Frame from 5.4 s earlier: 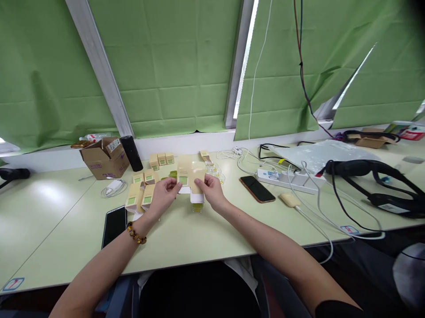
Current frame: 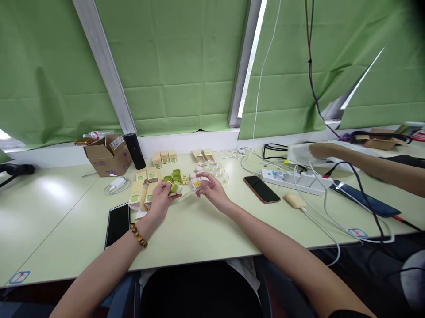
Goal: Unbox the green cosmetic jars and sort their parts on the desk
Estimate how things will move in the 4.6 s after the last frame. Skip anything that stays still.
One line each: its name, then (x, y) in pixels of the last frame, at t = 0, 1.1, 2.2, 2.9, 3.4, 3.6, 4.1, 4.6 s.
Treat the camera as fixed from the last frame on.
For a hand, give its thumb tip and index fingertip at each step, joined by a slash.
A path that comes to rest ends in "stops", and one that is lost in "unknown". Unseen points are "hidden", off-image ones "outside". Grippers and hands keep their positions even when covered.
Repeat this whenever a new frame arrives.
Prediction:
green jar base: (175, 188) (181, 194) (181, 193) (180, 193) (180, 192) (179, 192) (178, 191) (181, 195)
clear plastic jar lid: (196, 184) (195, 181) (212, 172) (212, 177) (214, 181) stops
white inner cosmetic pot: (179, 189) (186, 197) (185, 196) (185, 196) (186, 194) (184, 193) (184, 191) (186, 197)
left hand: (171, 180)/(170, 186) (180, 186)/(177, 192) (179, 186)/(176, 192) (179, 187)/(177, 192) (178, 188)/(177, 191) (178, 191)/(178, 190) (179, 187)/(177, 188) (183, 193)/(182, 195)
right hand: (200, 182)/(197, 177) (202, 185)/(201, 187) (216, 172)/(212, 174) (217, 180)/(214, 182) (226, 168)/(222, 165) (215, 176)/(212, 174) (189, 196)/(192, 188) (193, 200)/(183, 194)

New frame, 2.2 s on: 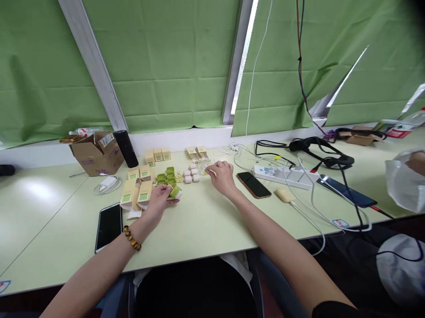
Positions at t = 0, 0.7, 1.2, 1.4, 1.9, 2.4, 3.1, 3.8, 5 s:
clear plastic jar lid: (206, 170) (206, 174) (208, 178) stops
white inner cosmetic pot: (179, 194) (179, 194) (180, 192) (178, 191) (177, 189) (179, 195) (185, 189) (184, 191) (187, 187)
left hand: (173, 184)/(170, 190) (173, 185)/(171, 190) (172, 186)/(170, 189) (172, 189)/(172, 188) (173, 185)/(171, 186) (177, 191)/(176, 193) (180, 191)/(179, 182) (182, 198)/(182, 186) (183, 194)/(181, 183)
right hand: (210, 169)/(206, 171) (211, 177)/(208, 179) (220, 165)/(216, 162) (209, 173)/(206, 171) (183, 194)/(186, 186) (188, 198)/(176, 192) (186, 195)/(182, 185) (185, 197)/(180, 189) (187, 189)/(185, 184)

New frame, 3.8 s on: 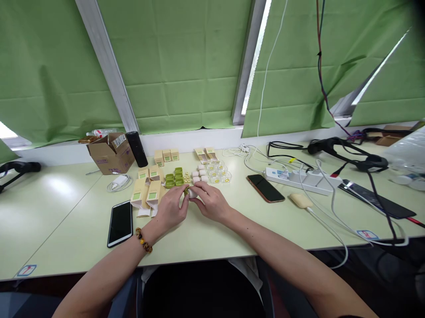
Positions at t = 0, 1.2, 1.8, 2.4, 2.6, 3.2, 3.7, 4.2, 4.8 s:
white inner cosmetic pot: (193, 192) (196, 187) (213, 172) (208, 176) (203, 177) (193, 167) stops
left hand: (189, 198)/(190, 187) (191, 195)/(189, 183) (189, 193)/(186, 184) (188, 193)/(186, 183) (187, 193)/(185, 183) (188, 194)/(186, 183) (188, 194)/(187, 183) (188, 194)/(186, 183) (187, 191)/(183, 178)
right hand: (193, 197)/(188, 189) (195, 190)/(193, 185) (214, 169)/(209, 170) (203, 183)/(210, 168) (203, 182)/(202, 170) (193, 168)/(192, 164) (194, 170)/(192, 167) (195, 163)/(192, 162) (194, 195)/(192, 177)

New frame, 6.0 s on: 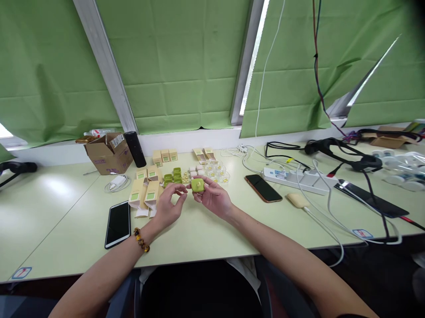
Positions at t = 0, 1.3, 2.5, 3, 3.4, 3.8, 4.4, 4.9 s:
green jar base: (197, 185) (190, 192) (188, 191) (190, 197) (189, 194) (184, 187) (168, 178) (168, 177)
small yellow jar insert: (198, 185) hidden hidden hidden (190, 192) (199, 190) (184, 169) (183, 173)
left hand: (185, 194)/(186, 190) (183, 194)/(185, 196) (189, 197)/(186, 185) (193, 201)/(194, 190) (189, 197)/(189, 187) (184, 193)/(182, 180) (175, 182)/(167, 173) (175, 181)/(167, 173)
right hand: (203, 185)/(196, 178) (187, 201)/(186, 186) (196, 193)/(191, 189) (195, 194)/(190, 198) (195, 193)/(193, 198) (204, 189)/(200, 192) (187, 168)/(184, 170) (185, 171)/(184, 167)

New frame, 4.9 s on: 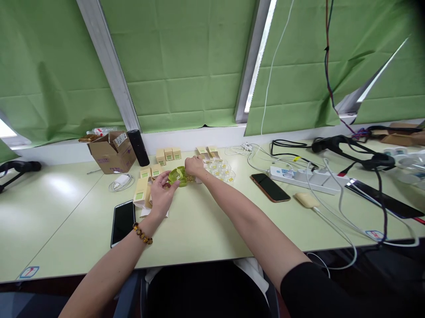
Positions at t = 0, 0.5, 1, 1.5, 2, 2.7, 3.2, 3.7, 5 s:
left hand: (180, 180)/(172, 172) (180, 180)/(172, 172) (180, 180)/(172, 173) (180, 180)/(172, 172) (180, 180)/(172, 173) (173, 177)/(172, 172) (165, 175)/(175, 175) (175, 180)/(184, 177) (172, 173)/(169, 168)
right hand: (189, 170)/(188, 166) (188, 170)/(187, 167) (191, 170)/(190, 167) (192, 171)/(190, 167) (189, 171)/(187, 170) (194, 168)/(193, 170) (197, 212)/(198, 212) stops

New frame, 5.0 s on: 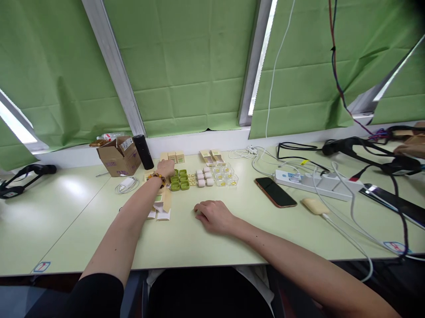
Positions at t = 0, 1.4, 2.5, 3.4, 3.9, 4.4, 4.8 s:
beige box with green label: (180, 157) (180, 157) (180, 157) (182, 157) (196, 174) (199, 201) (201, 198)
left hand: (175, 176)/(173, 171) (173, 176)/(173, 172) (176, 162)/(177, 150) (182, 160)/(182, 152) (188, 167)/(182, 161) (191, 186)/(190, 190) (192, 192)/(201, 189)
right hand: (200, 216)/(197, 214) (200, 215)/(197, 214) (200, 216)/(196, 214) (199, 217)/(195, 213) (205, 195)/(207, 190) (200, 213)/(197, 190) (201, 208)/(202, 185)

